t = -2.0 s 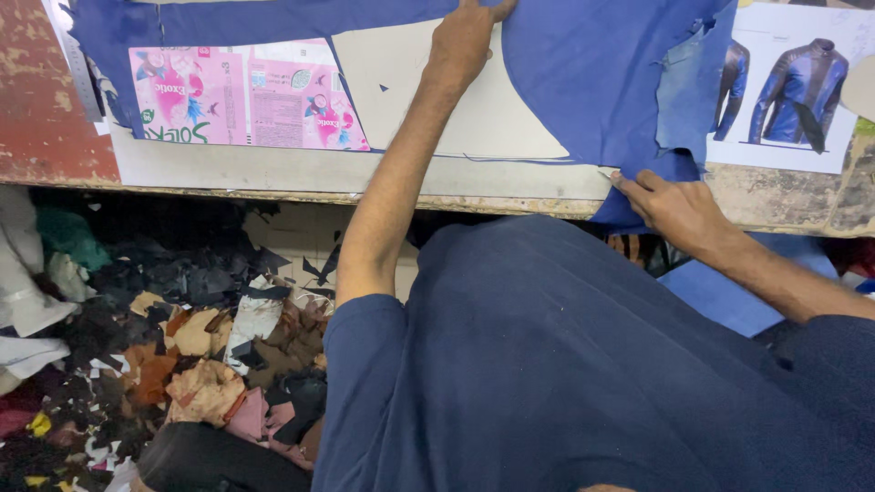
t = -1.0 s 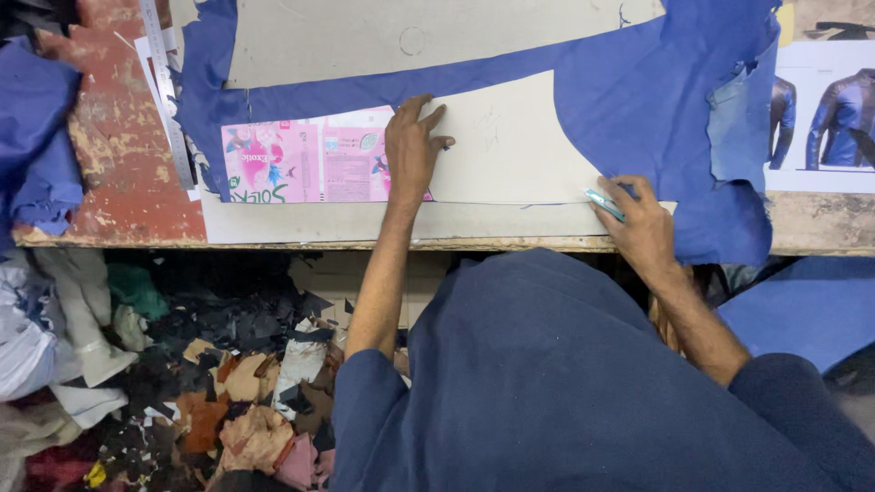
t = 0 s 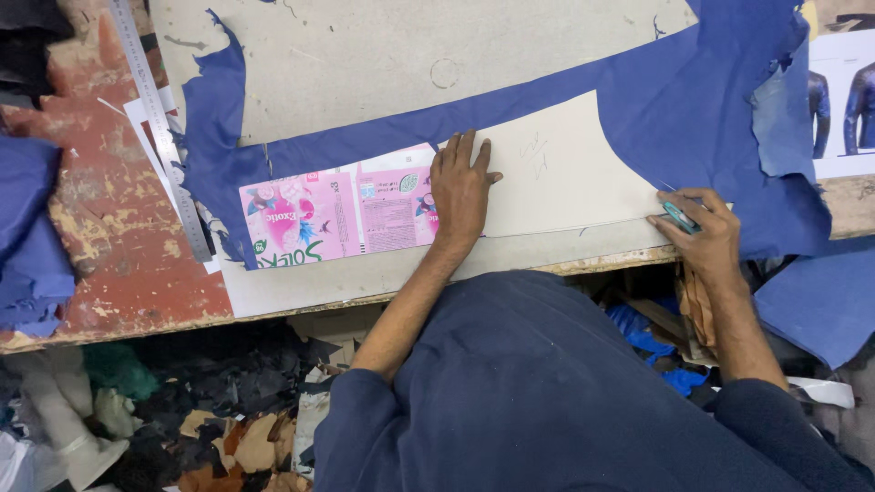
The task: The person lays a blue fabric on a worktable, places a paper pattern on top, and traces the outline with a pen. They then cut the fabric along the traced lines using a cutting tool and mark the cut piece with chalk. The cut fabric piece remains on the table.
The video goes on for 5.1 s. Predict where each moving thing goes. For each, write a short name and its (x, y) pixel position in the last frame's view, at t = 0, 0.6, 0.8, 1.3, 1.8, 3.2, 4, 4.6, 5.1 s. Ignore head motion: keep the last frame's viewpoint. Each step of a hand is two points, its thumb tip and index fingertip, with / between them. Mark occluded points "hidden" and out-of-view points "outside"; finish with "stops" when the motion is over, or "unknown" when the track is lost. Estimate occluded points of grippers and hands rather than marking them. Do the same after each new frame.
teal utility knife: (680, 217) (576, 151) (486, 137) (489, 127) (605, 99) (465, 225) (466, 222) (446, 203) (251, 181)
left hand: (498, 176)/(483, 142) (499, 189)/(494, 153) (506, 204)/(496, 160) (499, 215)/(489, 173) (499, 217)/(491, 164) (302, 261)/(268, 242) (306, 263)/(271, 243) (318, 233)/(266, 233) (343, 221)/(249, 204)
right hand: (652, 218)/(663, 192) (579, 163)/(576, 140) (491, 136)/(481, 127) (467, 142)/(453, 131) (575, 109)/(564, 107) (457, 244)/(463, 203) (460, 243)/(469, 202) (460, 215)/(445, 191) (262, 181)/(245, 180)

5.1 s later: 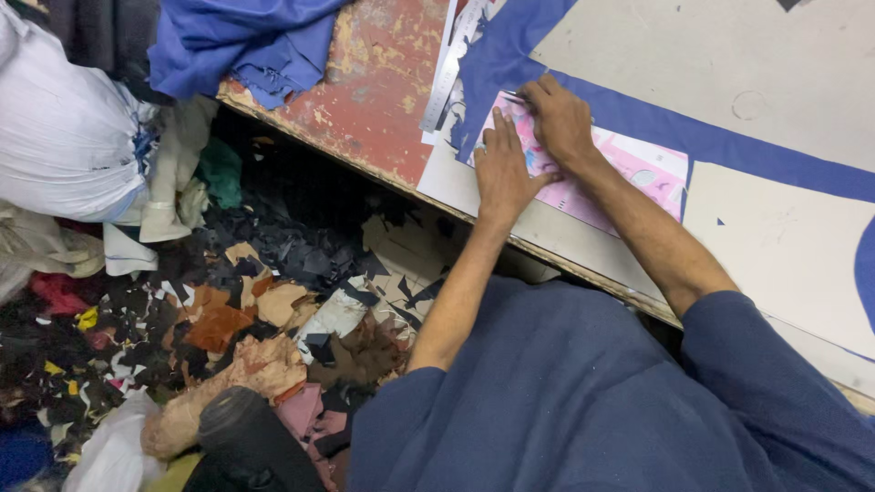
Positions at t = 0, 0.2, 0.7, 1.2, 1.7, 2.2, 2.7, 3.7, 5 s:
teal utility knife: (525, 98) (508, 90) (538, 101) (681, 155) (768, 181) (752, 123) (539, 113) (498, 86) (543, 37)
left hand: (562, 178)/(503, 115) (552, 170)/(501, 108) (529, 145)/(487, 92) (563, 147)/(487, 91) (564, 148)/(487, 90) (560, 145)/(498, 102) (537, 188)/(514, 154) (512, 181)/(476, 150) (467, 82)/(458, 86)
right hand: (532, 104)/(522, 95) (511, 96)/(507, 86) (519, 105)/(515, 92) (666, 156)/(652, 144) (756, 182)/(736, 169) (757, 133)/(754, 123) (543, 119)/(536, 105) (501, 115)/(479, 119) (564, 43)/(552, 35)

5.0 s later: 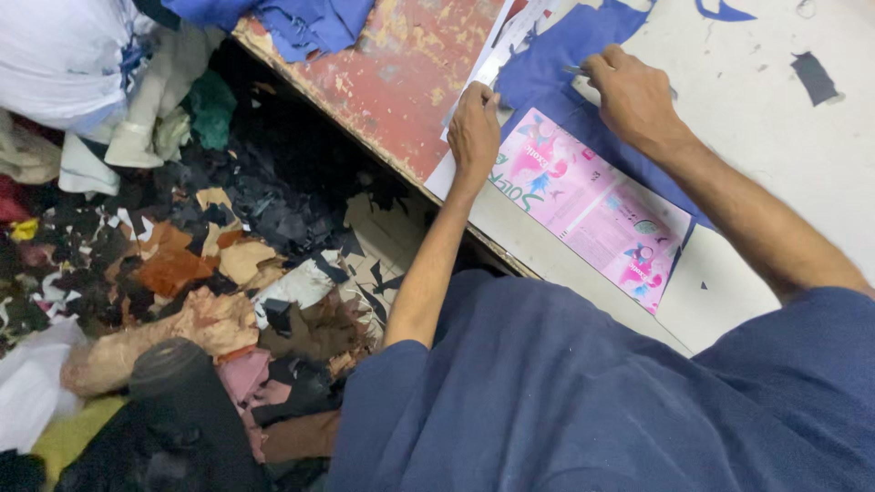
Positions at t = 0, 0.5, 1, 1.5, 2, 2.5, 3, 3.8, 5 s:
teal utility knife: (581, 71) (642, 132) (596, 114) (611, 127) (663, 130) (640, 184) (754, 362) (795, 391) outside
pink printed pattern card: (587, 208) (587, 208) (587, 208) (587, 208) (587, 208) (587, 208) (587, 208) (584, 216) (726, 30)
small curved cream pattern card: (718, 294) (718, 294) (718, 294) (718, 294) (718, 294) (718, 294) (718, 294) (761, 342) outside
small ragged blue leather scrap: (561, 57) (582, 47) (579, 49) (581, 36) outside outside outside stops
left hand: (496, 95)/(487, 96) (558, 53)/(524, 39) (545, 68)/(535, 51) (551, 24)/(549, 15) outside outside outside (570, 207)/(541, 154) (524, 166)/(499, 138)
right hand: (600, 83)/(590, 72) (650, 139)/(650, 130) (588, 130)/(603, 108) (610, 134)/(618, 126) (647, 128)/(663, 117) (629, 190)/(639, 176) (735, 367)/(767, 364) (757, 399)/(815, 398) (758, 363)/(818, 371)

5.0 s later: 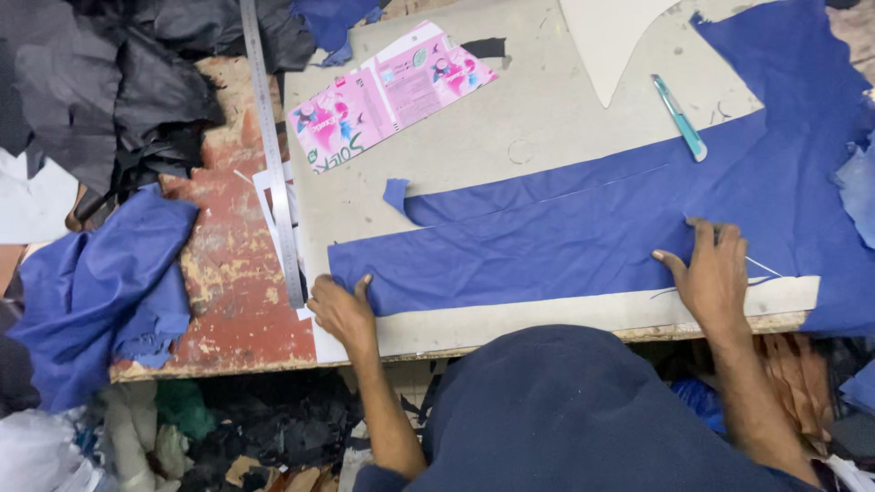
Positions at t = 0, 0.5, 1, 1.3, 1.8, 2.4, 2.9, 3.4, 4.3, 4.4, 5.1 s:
teal utility knife: (680, 118) (680, 118) (680, 118) (645, 115) (687, 141) (666, 161) (691, 228) (689, 232) (865, 375) (839, 357) outside
large irregular blue leather piece: (800, 164) (800, 164) (800, 164) (800, 164) (800, 164) (800, 164) (800, 164) (800, 164) (742, 186) (731, 178) (772, 193)
wide blue leather panel: (526, 253) (491, 300) outside stops
long narrow blue leather strip: (540, 186) (540, 186) (540, 186) (522, 193) (521, 198) (518, 199) (497, 187) (426, 123) (295, 3) stops
left hand: (368, 278)/(332, 278) (311, 299)/(305, 299) (412, 93)/(376, 55) (405, 206)/(385, 183) (382, 245)/(375, 226) (381, 229)/(374, 230) (383, 104)/(379, 105) unknown
right hand: (658, 252)/(697, 221) (642, 280)/(647, 263) (683, 49)/(706, 29) (650, 131)/(661, 117) (683, 154)/(696, 133) (676, 186)/(674, 167) (688, 242)/(699, 227) (689, 243)/(695, 226) (844, 349)/(853, 348) (816, 332)/(811, 331) outside

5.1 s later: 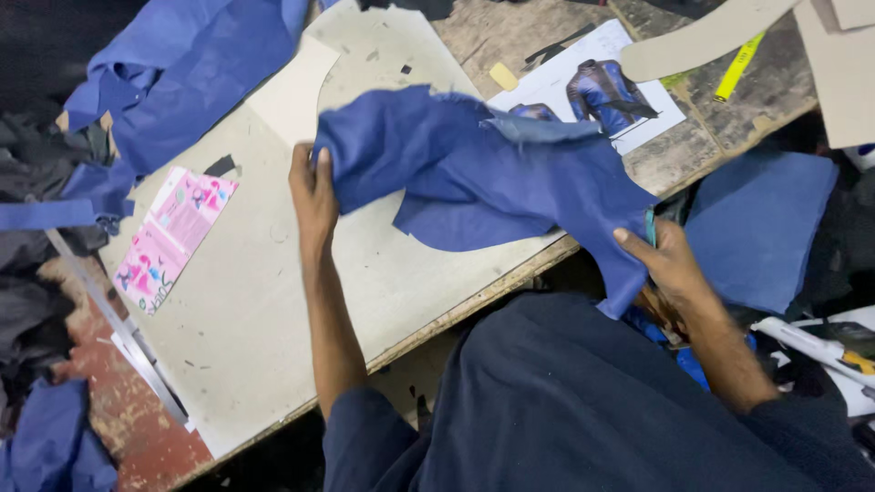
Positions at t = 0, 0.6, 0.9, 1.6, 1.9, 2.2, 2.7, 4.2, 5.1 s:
teal utility knife: (651, 230) (508, 205) (427, 182) (496, 190) (548, 198) (493, 137) hidden (508, 155) (508, 155)
large irregular blue leather piece: (479, 171) (306, 333) (278, 260) (309, 252) (362, 258) (358, 257) (364, 251) stops
left hand: (323, 150)/(328, 155) (152, 410)/(158, 398) (193, 297)/(176, 301) (298, 305)/(259, 302) (339, 337)/(298, 328) (378, 300)/(330, 290) (350, 285)/(327, 250) (267, 283)/(236, 263) (499, 203)/(477, 178)
right hand: (617, 235)/(608, 230) (485, 237)/(476, 230) (412, 204)/(418, 177) (471, 211)/(490, 206) (528, 214)/(546, 206) (484, 178)/(477, 153) (403, 252)/(376, 219) (500, 238)/(494, 218) (760, 63)/(764, 29)

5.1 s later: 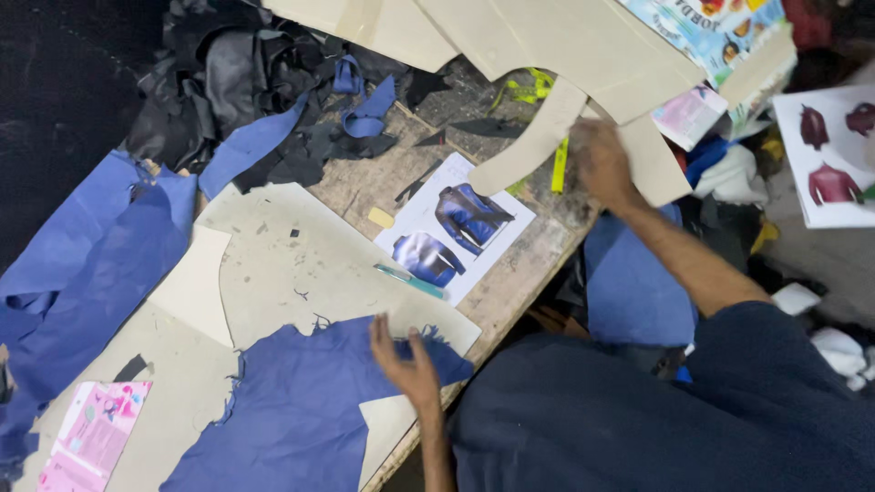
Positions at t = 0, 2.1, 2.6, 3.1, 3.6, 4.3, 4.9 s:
large taped cardboard pattern: (561, 38) (193, 49) outside outside outside outside outside
left hand: (412, 331)/(384, 315) outside outside outside outside outside unknown
right hand: (580, 156)/(570, 135) (449, 26)/(425, 24) (353, 265)/(336, 239) (320, 441)/(306, 415) (331, 489)/(323, 450) (319, 462)/(311, 445) (228, 433)/(226, 408)

